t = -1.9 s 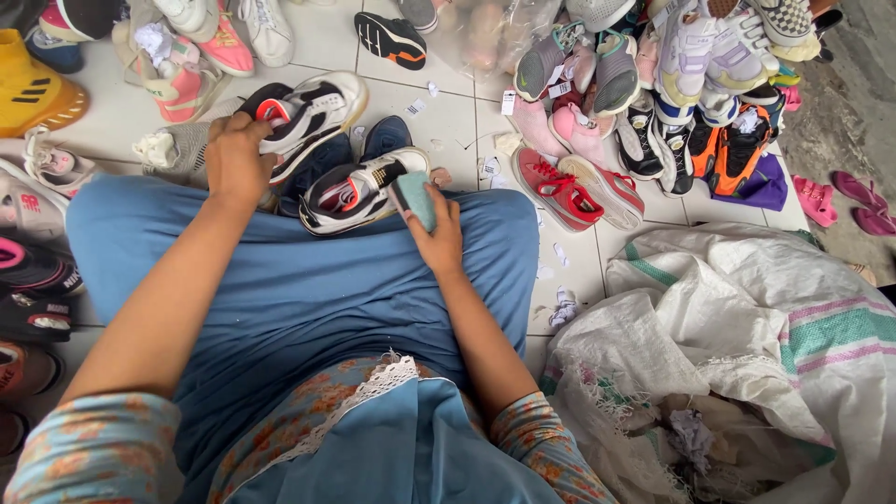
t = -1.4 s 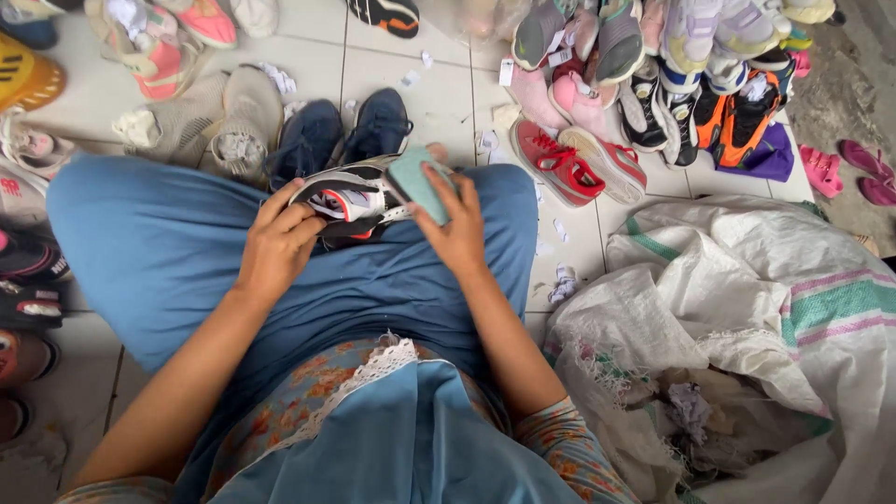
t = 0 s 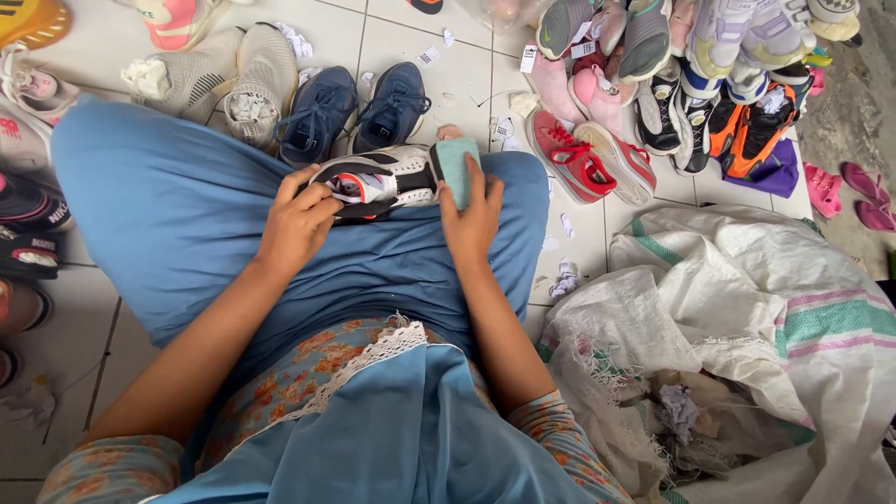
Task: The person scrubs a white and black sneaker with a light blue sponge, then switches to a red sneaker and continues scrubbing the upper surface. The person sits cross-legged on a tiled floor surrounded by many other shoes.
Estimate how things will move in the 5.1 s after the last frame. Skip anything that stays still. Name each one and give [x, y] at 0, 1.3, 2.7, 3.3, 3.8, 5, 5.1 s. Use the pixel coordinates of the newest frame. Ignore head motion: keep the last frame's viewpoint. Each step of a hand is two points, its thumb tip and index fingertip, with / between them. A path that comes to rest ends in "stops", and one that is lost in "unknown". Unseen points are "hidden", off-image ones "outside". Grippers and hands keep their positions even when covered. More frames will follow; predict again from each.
light blue sponge: [456, 169] [433, 172] [443, 173] [432, 175] [426, 178] [459, 176] [458, 176]
white and black sneaker: [375, 178] [398, 168] [333, 106] [337, 117] [334, 117] [291, 35] [226, 84]
white and black sneaker: [364, 211] [364, 211] [364, 211] [364, 211] [364, 211] [199, 102] hidden
left hand: [335, 201]/[338, 208] [377, 199]/[359, 197] [305, 141]/[305, 126] [362, 186]/[365, 173] [365, 177]/[367, 168] [209, 28]/outside unknown
right hand: [446, 183]/[469, 156] [419, 191]/[446, 159] [434, 183]/[460, 157] [423, 188]/[448, 158] [417, 192]/[442, 160] [453, 187]/[477, 165] [452, 186]/[476, 164]

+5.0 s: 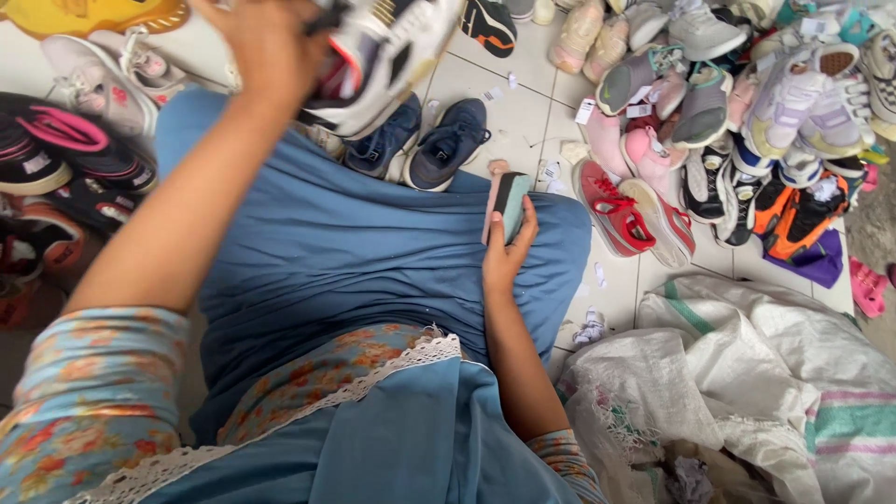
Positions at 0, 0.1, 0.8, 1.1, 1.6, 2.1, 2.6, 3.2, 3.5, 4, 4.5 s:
light blue sponge: [508, 206] [508, 206] [299, 194] [364, 181] [403, 167] [627, 143] [707, 224] [669, 225] [648, 244] [680, 181] [406, 118]
white and black sneaker: [385, 56] [309, 92] [3, 238] [61, 264] hidden hidden hidden hidden hidden hidden [133, 262]
red sneaker with red laces: [612, 209] [612, 209] [612, 209] [612, 209] [612, 209] [612, 209] [612, 209] [579, 224] [570, 228] [582, 123] [372, 112]
red sneaker with red laces: [661, 221] [661, 221] [661, 221] [661, 221] [661, 221] [661, 221] [661, 221] [645, 209] [640, 210] [674, 146] [433, 69]
right hand: [501, 215]/[528, 198] [500, 214]/[526, 197] [302, 220]/[307, 173] [360, 201]/[385, 161] [396, 180]/[424, 157] [624, 131]/[636, 128] [699, 213]/[710, 230] [662, 218]/[668, 229] [645, 238]/[646, 248] [677, 171]/[667, 185] [392, 114]/[415, 124]

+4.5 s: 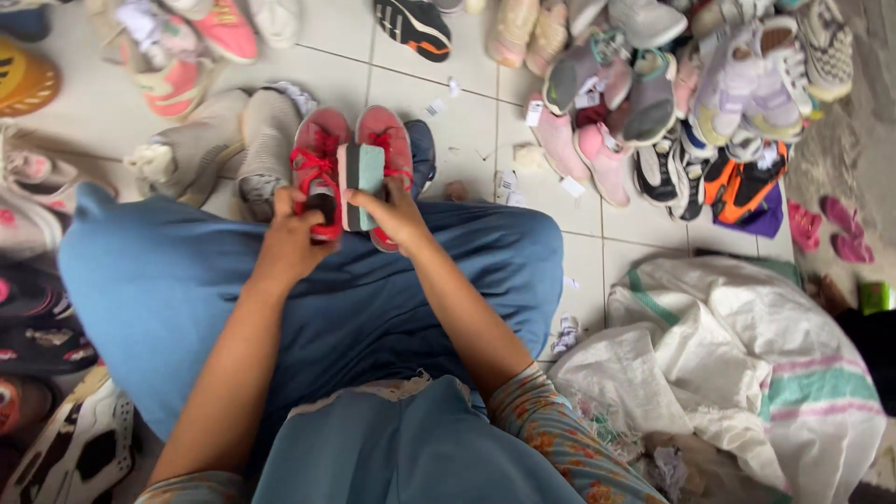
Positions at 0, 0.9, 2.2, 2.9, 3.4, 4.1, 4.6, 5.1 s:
light blue sponge: [361, 185] [409, 141] [374, 182] [409, 192] [434, 169] [400, 158] [374, 166] [419, 167]
red sneaker with red laces: [319, 168] [318, 161] [343, 219] [352, 188] [354, 176] [347, 190] [330, 189] [345, 167]
red sneaker with red laces: [388, 171] [362, 208] stops
left hand: [337, 242]/[323, 230] [275, 211]/[258, 169] [315, 225]/[302, 169] [290, 196]/[298, 170] [292, 198]/[298, 170] [322, 189]/[307, 136] [303, 183]/[310, 146] [281, 172]/[287, 143]
right hand: [346, 192]/[370, 183] [401, 164]/[423, 123] [378, 209]/[375, 169] [399, 213]/[419, 177] [418, 193]/[439, 157] [398, 187]/[398, 144] [383, 192]/[382, 147] [403, 190]/[425, 154]

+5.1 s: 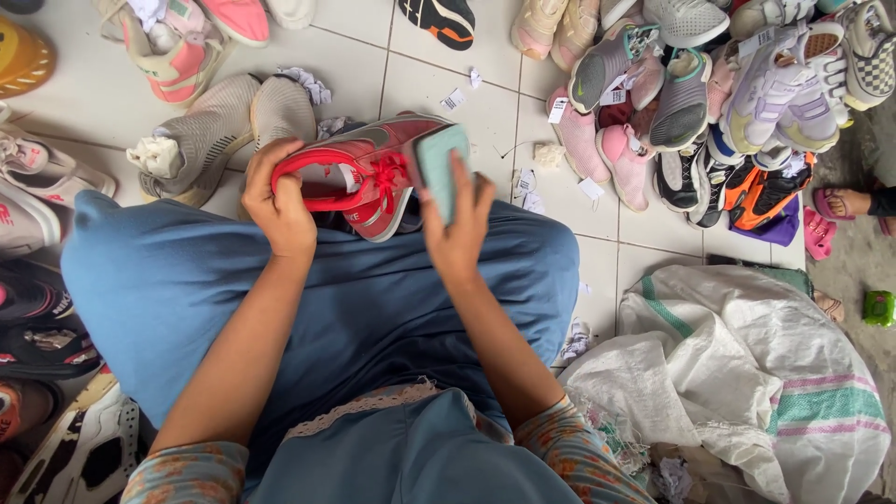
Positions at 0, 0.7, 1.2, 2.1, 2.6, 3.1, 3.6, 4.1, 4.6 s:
light blue sponge: [440, 171] [425, 167] [404, 156] [475, 166] [436, 154] [408, 168] [478, 130] [431, 158] [399, 145]
red sneaker with red laces: [358, 165] [356, 180] [365, 200] [368, 161] [385, 128] [374, 110] [388, 148] [365, 183] [372, 200]
left hand: [291, 173]/[298, 142] [307, 181]/[317, 150] [335, 200]/[308, 154] [295, 179]/[302, 148] [314, 184]/[320, 155] [324, 183]/[328, 161] [325, 188]/[327, 149] [326, 199]/[323, 144] [343, 208]/[313, 147]
right hand: [421, 194]/[447, 157] [427, 189]/[441, 148] [404, 193]/[397, 141] [452, 188]/[482, 155] [420, 178]/[453, 145] [394, 190]/[418, 151] [458, 152]/[480, 112] [440, 186]/[438, 138] [404, 181]/[386, 128]

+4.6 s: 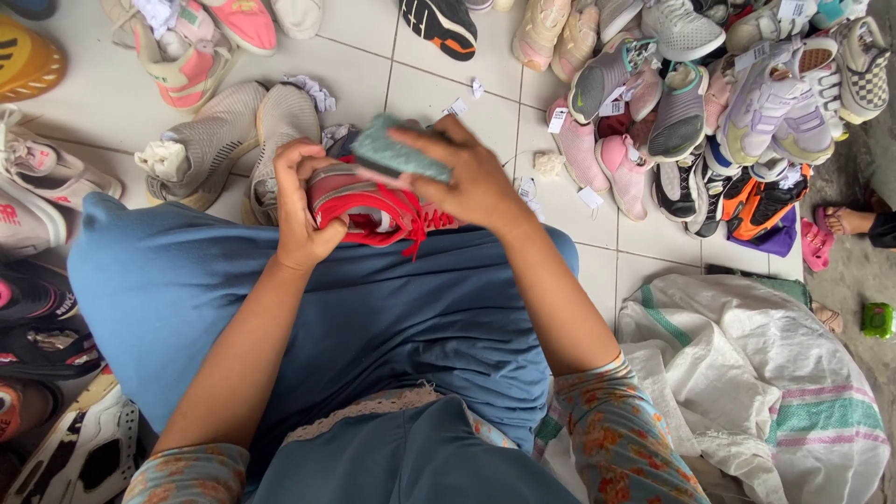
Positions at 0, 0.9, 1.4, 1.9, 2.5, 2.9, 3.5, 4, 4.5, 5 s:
light blue sponge: [399, 151] [473, 160] [454, 169] [433, 163] [458, 150] [447, 157] [388, 173] [428, 151] [454, 172] [463, 162]
red sneaker with red laces: [372, 204] [377, 179] [383, 165] [384, 153] [387, 151] [378, 180] [373, 213] [372, 196] [381, 178] [389, 156]
left hand: [343, 213]/[315, 152] [319, 201]/[294, 161] [318, 196]/[317, 158] [326, 195]/[334, 162] [321, 192]/[328, 157] [327, 198]/[339, 155] [346, 208]/[321, 147] [344, 211]/[312, 148] [320, 198]/[304, 155] [323, 190]/[326, 147]
right hand: [404, 186]/[387, 134] [456, 183]/[478, 146] [442, 191]/[469, 158] [414, 189]/[446, 157] [441, 175]/[467, 140] [450, 181]/[454, 138] [401, 196]/[385, 152] [430, 181]/[425, 134] [447, 199]/[467, 158] [440, 186]/[473, 154]

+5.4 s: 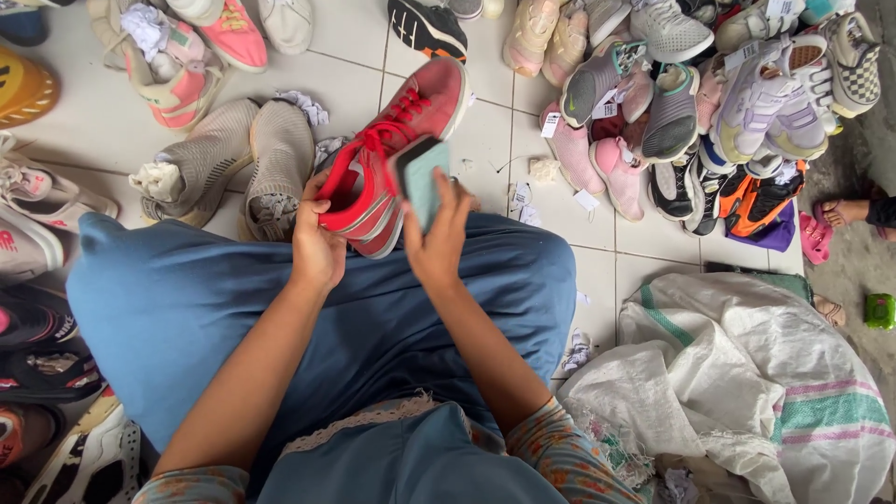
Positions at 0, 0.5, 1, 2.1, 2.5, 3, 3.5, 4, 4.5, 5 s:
light blue sponge: [423, 181] [443, 178] [452, 162] [385, 165] [426, 170] [476, 176] [429, 176] [390, 194] [370, 257] [378, 295]
red sneaker with red laces: [385, 144] [375, 136] [388, 183] [371, 218] [364, 207] [382, 188] [373, 166] [323, 146] [311, 166] [323, 174]
red sneaker with red laces: [378, 235] [378, 235] [378, 235] [378, 235] [378, 235] [378, 235] [378, 235] [378, 235] [378, 235] [437, 199]
left hand: [326, 203]/[333, 173] [325, 203]/[329, 176] [328, 210]/[339, 168] [347, 227]/[308, 158] [339, 220]/[298, 161] [316, 208]/[291, 169] [301, 202]/[294, 164] [267, 195]/[266, 173] [309, 200]/[277, 181] [417, 220]/[400, 174]
right hand: [405, 204]/[437, 170] [427, 200]/[455, 168] [453, 186]/[462, 144] [394, 200]/[378, 153] [423, 202]/[426, 154] [460, 197]/[481, 161] [424, 196]/[449, 160] [392, 219]/[409, 178] [374, 281]/[364, 238] [389, 320]/[381, 274]

